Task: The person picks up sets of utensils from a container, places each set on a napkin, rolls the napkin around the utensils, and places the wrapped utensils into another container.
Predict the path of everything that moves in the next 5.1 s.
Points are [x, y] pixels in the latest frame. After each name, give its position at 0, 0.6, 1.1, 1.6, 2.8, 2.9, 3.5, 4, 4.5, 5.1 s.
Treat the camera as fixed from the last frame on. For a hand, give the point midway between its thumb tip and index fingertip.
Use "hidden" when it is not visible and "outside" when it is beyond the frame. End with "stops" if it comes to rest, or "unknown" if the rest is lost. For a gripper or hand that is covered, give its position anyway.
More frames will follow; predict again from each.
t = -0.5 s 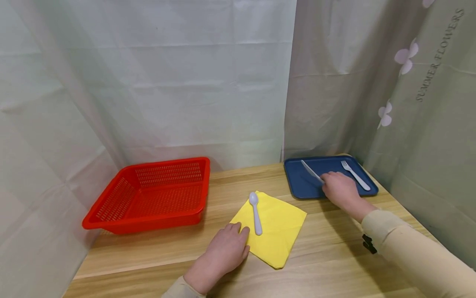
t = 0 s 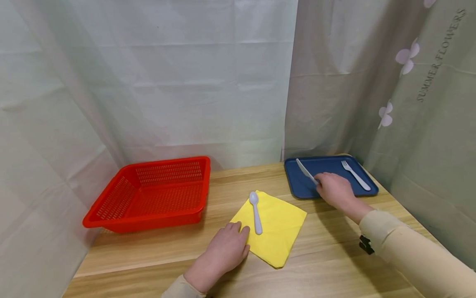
white plastic knife: [309, 175] [304, 176] [297, 180] [292, 186] [277, 201] [276, 202] [270, 206] [268, 209] stops
right hand: [310, 183] [304, 185] [296, 188] [288, 191] [272, 204] [270, 204] [263, 206] [261, 209] stops

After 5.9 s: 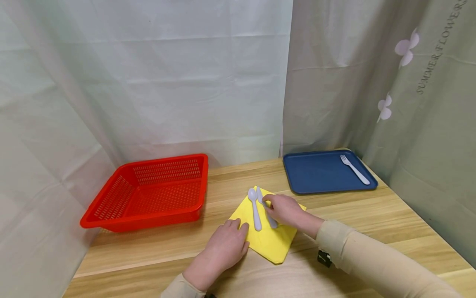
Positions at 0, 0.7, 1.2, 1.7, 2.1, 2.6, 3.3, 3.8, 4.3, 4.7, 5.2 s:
right hand: [256, 206] [259, 203] [266, 197] [273, 192] [281, 187] [293, 181] [308, 176] [318, 173] [326, 171] [329, 171] [337, 171]

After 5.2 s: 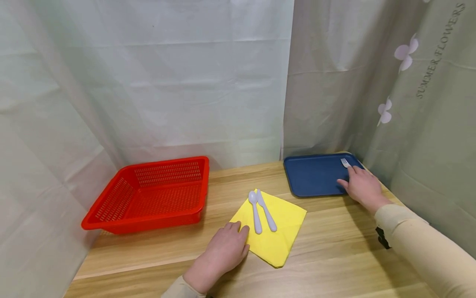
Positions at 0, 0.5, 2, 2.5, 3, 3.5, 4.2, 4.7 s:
right hand: [337, 174] [343, 176] [353, 183] [354, 181] [353, 179] [351, 180] [344, 176] [338, 175]

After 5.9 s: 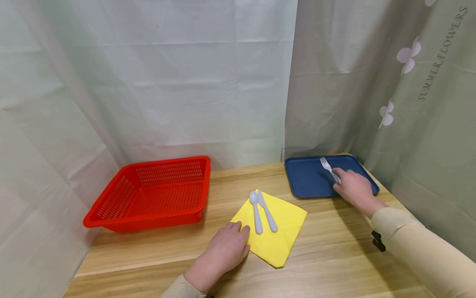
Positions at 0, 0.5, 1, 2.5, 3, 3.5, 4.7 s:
white plastic fork: [333, 174] [327, 175] [320, 178] [297, 186] [290, 189] [284, 193] [276, 202]
right hand: [328, 178] [322, 180] [315, 183] [292, 190] [285, 195] [279, 199] [271, 208]

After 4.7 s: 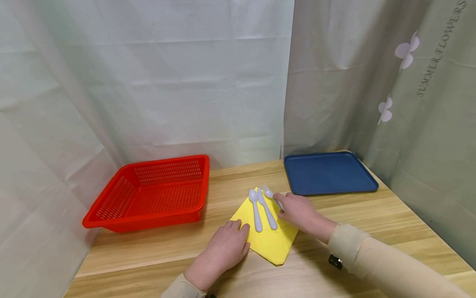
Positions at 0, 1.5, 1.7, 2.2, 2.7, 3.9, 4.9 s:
right hand: [271, 206] [268, 212] [267, 215] [265, 217] [264, 217] [274, 229] [279, 252]

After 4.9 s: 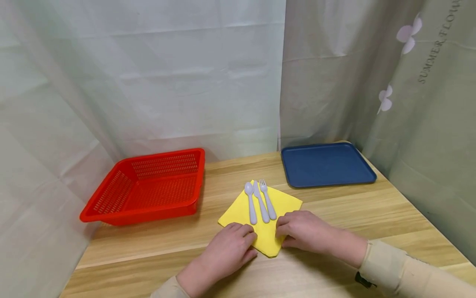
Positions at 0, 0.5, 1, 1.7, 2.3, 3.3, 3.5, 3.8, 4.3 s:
yellow napkin: [263, 218] [262, 218] [262, 217] [262, 214] [262, 210] stops
left hand: [248, 248] [248, 248] [249, 248] [248, 238] [248, 226] [245, 206] stops
right hand: [273, 245] [273, 245] [270, 242] [269, 234] [269, 232] [271, 212] [270, 211] [269, 208] [263, 211]

